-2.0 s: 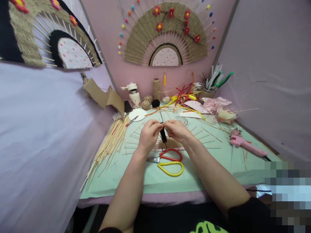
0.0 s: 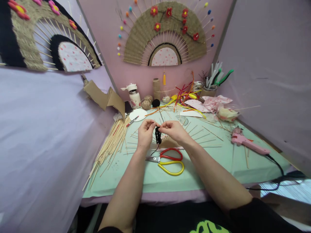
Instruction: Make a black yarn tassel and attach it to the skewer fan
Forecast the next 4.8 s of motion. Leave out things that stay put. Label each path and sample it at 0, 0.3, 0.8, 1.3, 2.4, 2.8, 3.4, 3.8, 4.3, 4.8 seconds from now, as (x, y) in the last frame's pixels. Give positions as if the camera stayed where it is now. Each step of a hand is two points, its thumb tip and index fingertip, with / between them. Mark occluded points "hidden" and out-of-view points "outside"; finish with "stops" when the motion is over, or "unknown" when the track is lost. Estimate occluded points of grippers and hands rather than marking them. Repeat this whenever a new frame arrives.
black yarn tassel bundle: (158, 135) (157, 138) (157, 143) (161, 140) (161, 138) (163, 139) (159, 142) (160, 151) (164, 135) (165, 134)
left hand: (157, 122)/(155, 123) (161, 127)/(158, 127) (164, 136)/(162, 135) (164, 129)/(163, 131) (163, 129)/(160, 128) (167, 129)/(162, 128) (167, 130)/(164, 129) (175, 139)/(172, 138) (167, 128)/(166, 128) (168, 129)/(167, 129)
right hand: (158, 129)/(160, 130) (159, 134)/(160, 135) (166, 130)/(166, 133) (168, 124)/(168, 120) (165, 129)/(164, 130) (166, 128)/(163, 126) (168, 132)/(164, 131) (169, 128)/(164, 127) (168, 128)/(169, 132) (168, 130)/(168, 132)

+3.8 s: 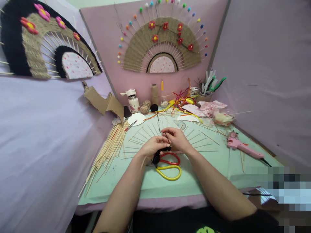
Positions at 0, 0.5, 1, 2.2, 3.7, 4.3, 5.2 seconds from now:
black yarn tassel bundle: (157, 155) (161, 139) (163, 139) (157, 137) (163, 140) stops
left hand: (172, 144)/(170, 142) (165, 133)/(164, 132) (165, 134)/(164, 134) (159, 129)/(157, 130) (161, 131)/(157, 133) (158, 132)/(160, 130) (158, 129)/(156, 129)
right hand: (166, 133)/(162, 131) (165, 133)/(166, 137) (165, 135)/(165, 137) (168, 130)/(169, 131) (166, 128)/(168, 130) (159, 129)/(159, 132) (158, 129)/(159, 129)

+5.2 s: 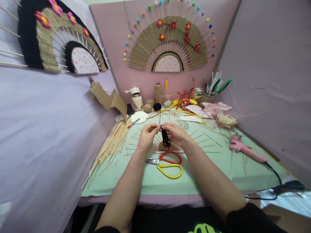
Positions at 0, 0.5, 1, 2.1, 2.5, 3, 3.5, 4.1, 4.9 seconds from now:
black yarn tassel bundle: (165, 138) (161, 137) (161, 136) (159, 143) (158, 141) (160, 136) (159, 137) (157, 137) (160, 139)
left hand: (161, 127)/(159, 127) (159, 126)/(158, 126) (158, 125)/(156, 125) (162, 130)/(160, 129) (160, 129)/(156, 125) (159, 126)/(154, 124) stops
right hand: (161, 127)/(162, 128) (161, 127)/(163, 127) (166, 121)/(164, 119) (165, 120)/(166, 122) (159, 128)/(158, 126) (161, 124)/(162, 126) (162, 123)/(165, 126) (162, 125)/(165, 127) (161, 124)/(162, 127)

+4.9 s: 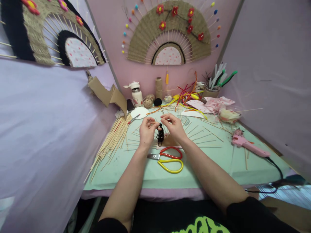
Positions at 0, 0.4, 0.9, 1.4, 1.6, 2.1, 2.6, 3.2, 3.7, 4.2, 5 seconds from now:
left hand: (159, 123)/(154, 120) (152, 119)/(151, 120) (164, 121)/(162, 122) (163, 123)/(161, 126) (164, 125)/(163, 128) (158, 120)/(158, 121) (162, 123)/(158, 125) (164, 125)/(162, 126) (159, 122)/(157, 122) (158, 121)/(156, 122) (158, 125)/(155, 121)

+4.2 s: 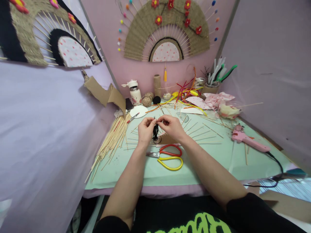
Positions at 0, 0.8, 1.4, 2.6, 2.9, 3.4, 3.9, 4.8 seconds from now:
left hand: (156, 119)/(155, 120) (157, 123)/(154, 119) (158, 122)/(160, 122) (154, 123)/(155, 126) (157, 123)/(157, 123) (154, 121)/(156, 125) (150, 117)/(148, 122) (155, 118)/(152, 124)
right hand: (158, 122)/(157, 123) (159, 123)/(160, 125) (160, 121)/(160, 124) (161, 123)/(160, 124) (160, 122)/(161, 124) (160, 119)/(162, 121) (161, 122)/(166, 126) (166, 111)/(174, 119)

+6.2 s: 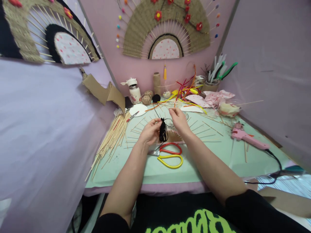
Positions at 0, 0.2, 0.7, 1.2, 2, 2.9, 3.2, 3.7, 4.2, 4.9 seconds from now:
black yarn tassel bundle: (163, 131) (161, 129) (159, 127) (158, 127) (141, 126) (142, 143) (143, 145) (130, 133) (144, 124) (137, 122)
scissors with red and yellow handles: (164, 155) (164, 155) (164, 155) (164, 155) (196, 170) (170, 160) (169, 159) (171, 157) (169, 159) (170, 161)
left hand: (165, 121)/(161, 121) (162, 120)/(157, 119) (158, 119)/(154, 119) (158, 117)/(156, 120) (140, 115)/(139, 115) (140, 136)/(138, 134) (141, 137)/(139, 137) (125, 126)/(123, 127) (136, 115)/(137, 113) (130, 112)/(131, 111)
right hand: (169, 108)/(169, 111) (168, 112)/(166, 113) (161, 122)/(162, 124) (162, 126)/(162, 126) (201, 171)/(204, 170) (164, 158)/(167, 166) (163, 159)/(167, 167) (171, 158)/(178, 160) (165, 148)/(164, 146) (173, 162)/(176, 162)

